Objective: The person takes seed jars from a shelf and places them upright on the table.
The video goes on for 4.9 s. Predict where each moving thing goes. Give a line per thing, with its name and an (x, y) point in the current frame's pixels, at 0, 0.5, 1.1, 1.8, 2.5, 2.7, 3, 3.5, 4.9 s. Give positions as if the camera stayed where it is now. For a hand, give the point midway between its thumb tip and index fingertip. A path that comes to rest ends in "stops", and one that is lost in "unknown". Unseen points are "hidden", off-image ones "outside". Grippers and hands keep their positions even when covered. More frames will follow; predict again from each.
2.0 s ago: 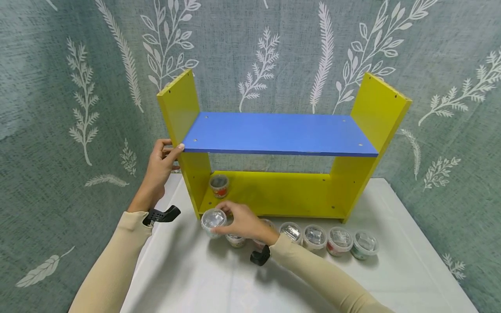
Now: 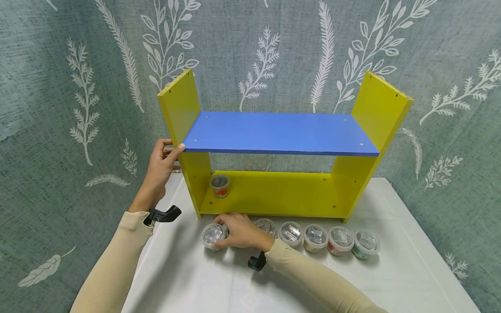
right hand: (207, 234) (212, 219) (216, 203) (222, 190) (219, 186) stops

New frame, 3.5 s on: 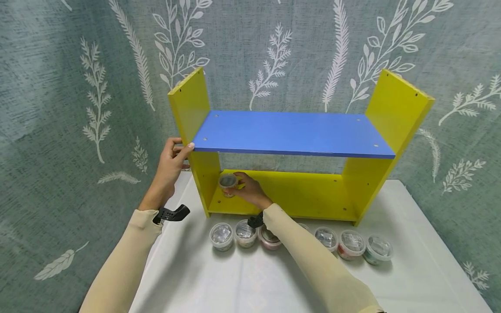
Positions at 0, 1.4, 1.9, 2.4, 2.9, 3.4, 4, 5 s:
clear seed jar with red label: (229, 184) (232, 188) (231, 192) (228, 197) (221, 204) (211, 210) (195, 223) (191, 236)
right hand: (225, 181) (225, 184) (224, 188) (221, 194) (215, 200) (205, 207) (189, 220) (186, 234)

